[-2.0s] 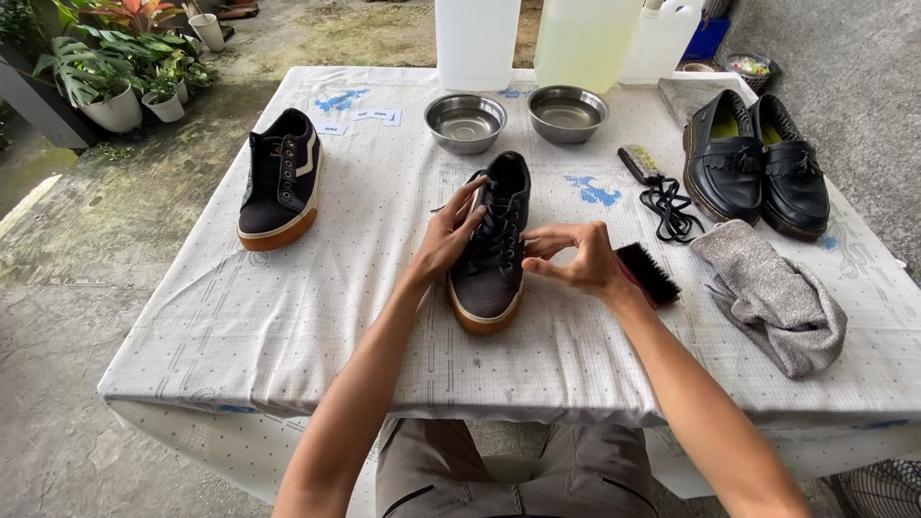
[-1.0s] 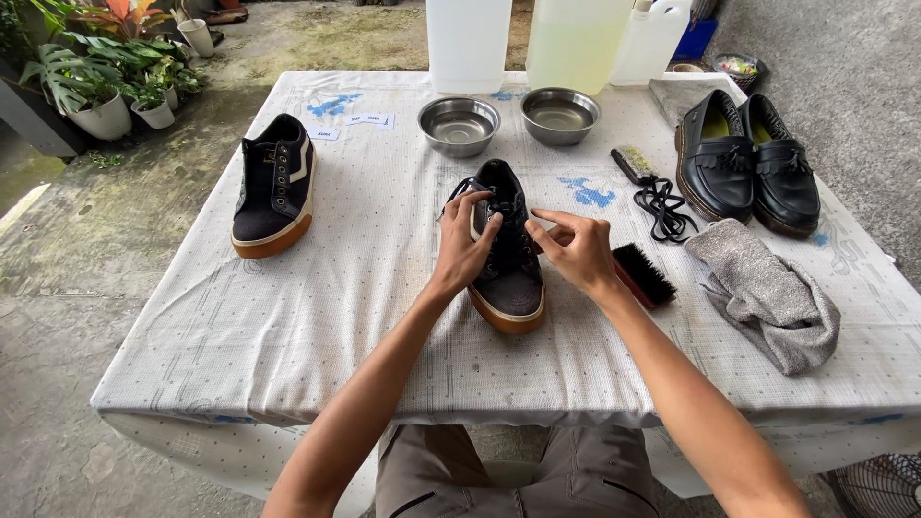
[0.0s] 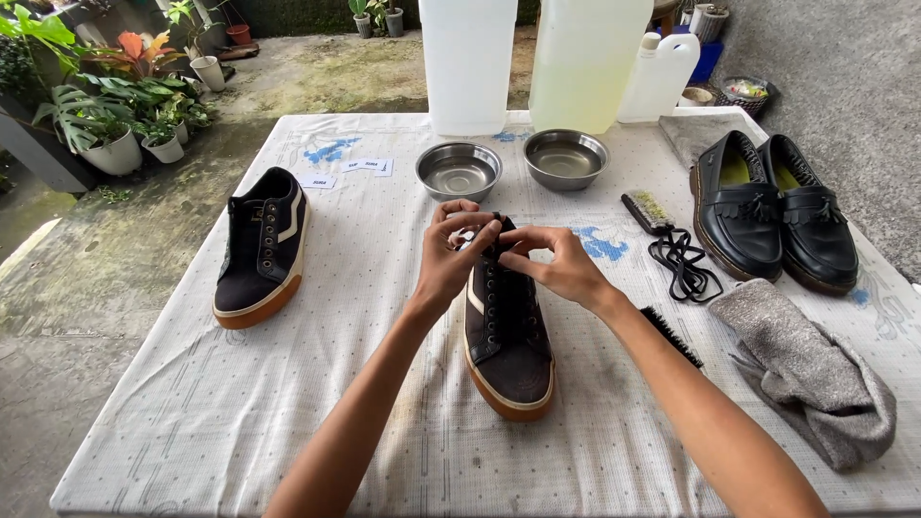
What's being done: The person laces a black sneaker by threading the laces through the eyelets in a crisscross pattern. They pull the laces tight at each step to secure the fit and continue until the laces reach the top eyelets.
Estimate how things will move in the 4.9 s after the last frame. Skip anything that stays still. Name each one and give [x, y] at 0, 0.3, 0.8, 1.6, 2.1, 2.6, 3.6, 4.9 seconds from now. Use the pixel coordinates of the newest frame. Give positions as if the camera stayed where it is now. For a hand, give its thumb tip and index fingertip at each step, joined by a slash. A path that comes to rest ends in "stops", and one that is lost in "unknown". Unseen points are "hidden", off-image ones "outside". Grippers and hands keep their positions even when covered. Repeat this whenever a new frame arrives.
black shoelace: [505, 281] [507, 264] [509, 236] [509, 236] [510, 232] [512, 228] [515, 220] [511, 286]
left hand: [500, 225]/[496, 217] [510, 178]/[508, 166] [520, 115]/[518, 113] [512, 134]/[511, 132] [513, 136]/[511, 132] [518, 135]/[516, 128] [529, 140]/[542, 148] [456, 235]/[481, 218]
right hand: [500, 260]/[495, 240] [497, 263]/[491, 253] [504, 251]/[496, 245] [499, 249]/[493, 247] [515, 228]/[504, 219] [556, 174]/[545, 155] [560, 163]/[568, 152] [574, 229]/[555, 212]

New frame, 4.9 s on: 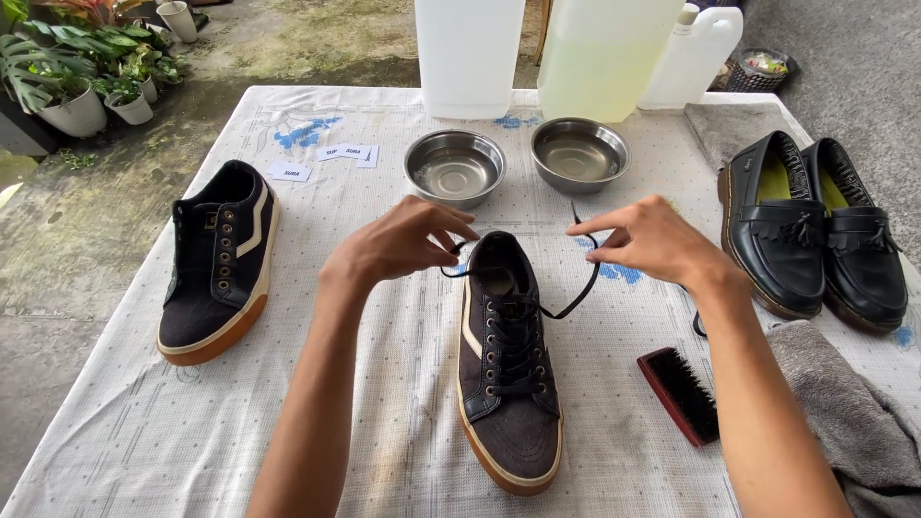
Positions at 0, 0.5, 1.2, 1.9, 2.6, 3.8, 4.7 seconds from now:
black shoelace: [515, 325] [518, 334] [513, 341] [508, 345] [509, 348] stops
left hand: [450, 262]/[481, 242] [491, 322]/[502, 311] [490, 327]/[496, 320] [501, 330]/[505, 320] [492, 329]/[503, 327] [500, 338]/[510, 338] [502, 336]/[517, 324]
right hand: [592, 253]/[568, 230] [544, 324]/[528, 308] [533, 327]/[525, 322] [498, 335]/[505, 327] [503, 357]/[516, 348] [511, 353]/[517, 359] [514, 370]/[520, 392]

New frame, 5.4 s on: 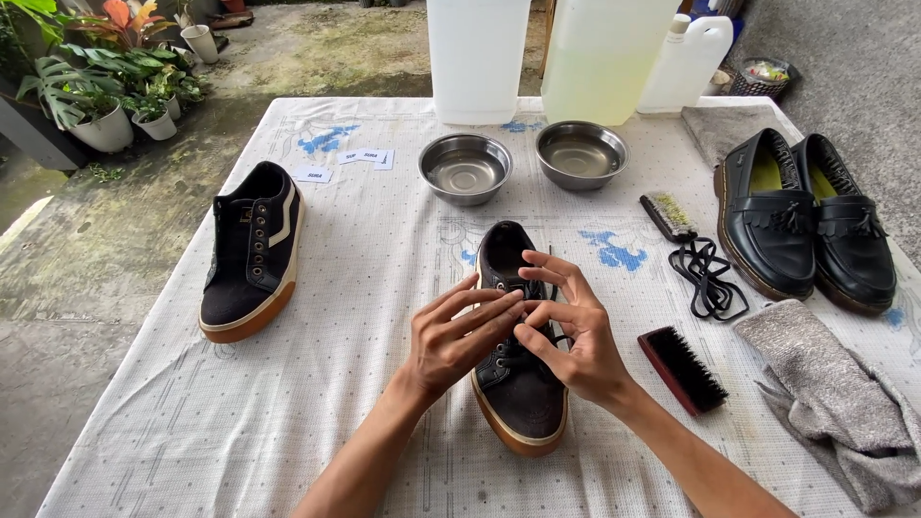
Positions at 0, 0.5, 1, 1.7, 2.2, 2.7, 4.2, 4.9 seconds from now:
black shoelace: [524, 319] [522, 319] [525, 329] [531, 330] [531, 326] [534, 331] [547, 326] [541, 328]
left hand: [513, 315]/[529, 310] [496, 298]/[506, 292] [478, 307]/[490, 317] [548, 319]/[552, 271] [550, 324]/[545, 271] [557, 343]/[545, 273] stops
right hand: [516, 329]/[522, 341] [503, 360]/[509, 360] [554, 285]/[552, 301] [536, 286]/[546, 294] [544, 304]/[553, 315] [541, 286]/[548, 291] [585, 286]/[594, 315] [553, 278]/[554, 296]

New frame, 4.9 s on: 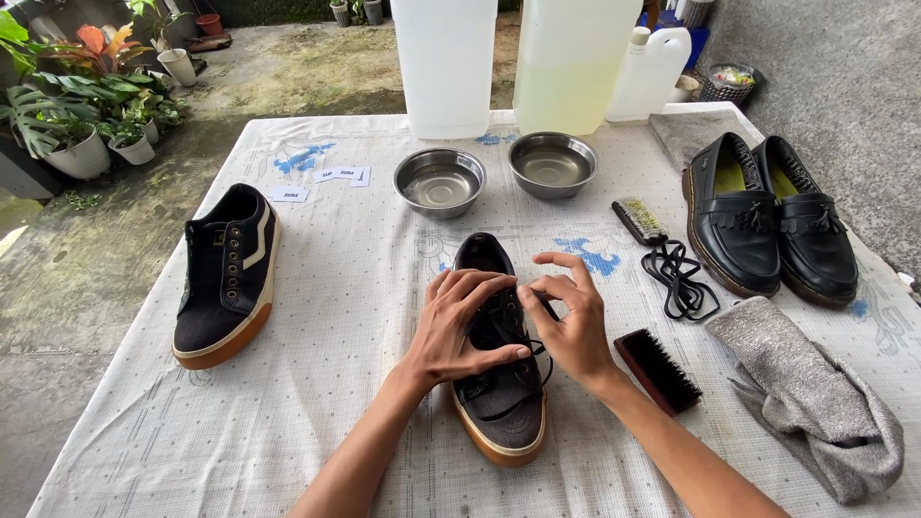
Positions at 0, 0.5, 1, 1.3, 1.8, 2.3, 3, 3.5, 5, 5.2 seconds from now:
black shoelace: [515, 335] [516, 333] [511, 335] [511, 335] [520, 340] [516, 341] [493, 335] stops
left hand: [529, 354]/[515, 279] [529, 353]/[513, 280] [529, 355]/[513, 276] [528, 355]/[514, 277] [530, 358]/[511, 279] [519, 361]/[510, 278] [507, 365]/[504, 283] [494, 378]/[498, 284] [502, 377]/[500, 286] [501, 374]/[501, 284]
right hand: [524, 285]/[526, 303] [582, 271]/[582, 306] [515, 289]/[522, 291] [521, 288]/[524, 294] [565, 271]/[566, 278] [573, 263]/[576, 281] [472, 333]/[487, 321] [482, 326]/[486, 326] [482, 344]/[512, 357] [474, 332]/[509, 340]

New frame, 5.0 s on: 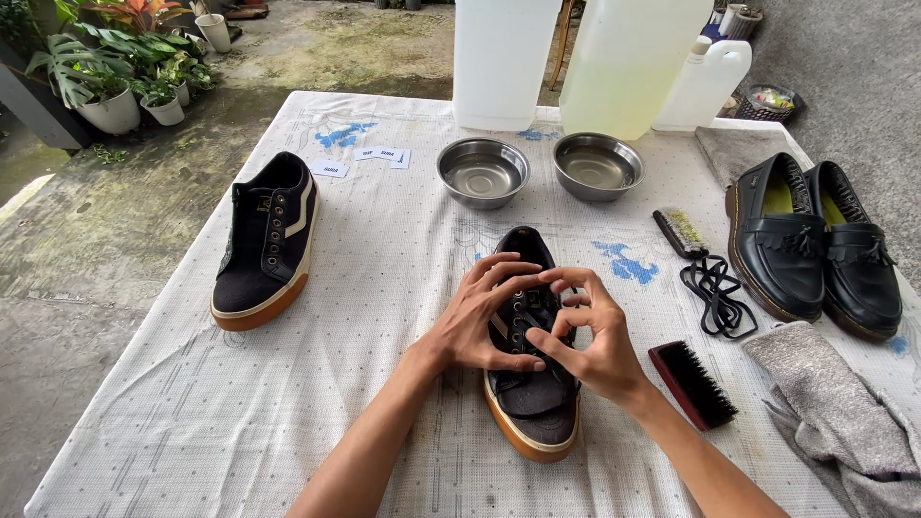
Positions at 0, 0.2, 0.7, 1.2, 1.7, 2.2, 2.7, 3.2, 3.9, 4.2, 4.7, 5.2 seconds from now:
black shoelace: [535, 334] [535, 334] [538, 333] [541, 329] [544, 329] [547, 329] [561, 339] [551, 342] [551, 345] [554, 346] [553, 350] [547, 342]
left hand: [544, 373]/[549, 282] [543, 370]/[550, 280] [539, 351]/[546, 277] [529, 297]/[534, 298] [538, 299]/[547, 299] [531, 288]/[531, 290] [576, 333]/[577, 339] [526, 341]/[545, 294] [528, 307]/[533, 306] [524, 303]/[527, 304] [530, 297]/[531, 300] [542, 306]/[544, 309]
right hand: [526, 338]/[555, 355] [518, 326]/[553, 337] [538, 329]/[528, 333] [557, 322]/[547, 336] [545, 323]/[545, 328] [567, 337]/[561, 340] [528, 324]/[536, 314] [536, 309]/[545, 318] [543, 319]/[550, 325] [554, 331]/[561, 332] [538, 325]/[556, 327] [536, 316]/[541, 305]

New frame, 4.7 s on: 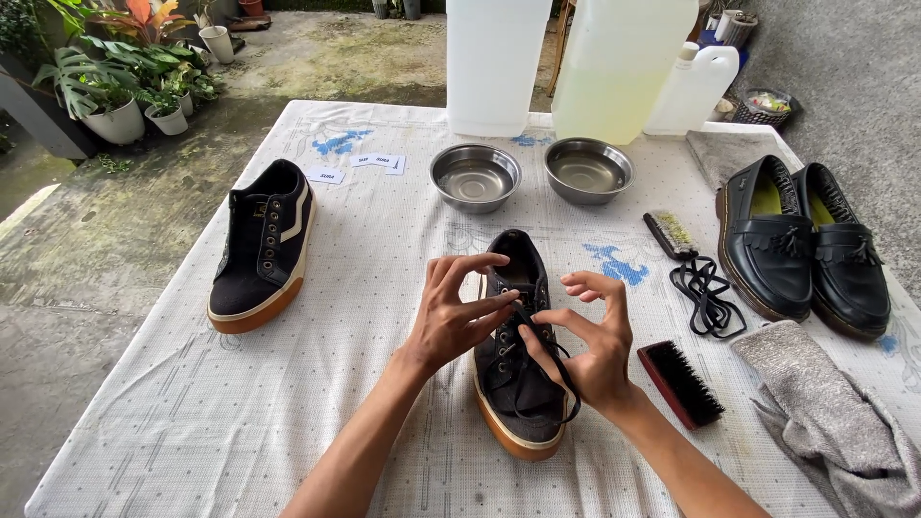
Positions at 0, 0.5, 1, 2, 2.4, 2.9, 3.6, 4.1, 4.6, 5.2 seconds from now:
left hand: [515, 298]/[515, 301] [525, 307]/[527, 309] [552, 346]/[552, 304] [519, 307]/[545, 291] [524, 307]/[545, 292] [535, 313]/[544, 295] [546, 315]/[532, 317] [552, 321]/[538, 320] [536, 312]/[538, 314] [544, 313]/[542, 323]
right hand: [523, 325]/[540, 327] [521, 317]/[526, 306] [542, 311]/[544, 307] [531, 306]/[552, 319] [544, 307]/[547, 317] [556, 304]/[552, 308] [537, 305]/[549, 296] [549, 295]/[538, 305] [544, 309]/[545, 296] [515, 358]/[513, 348]

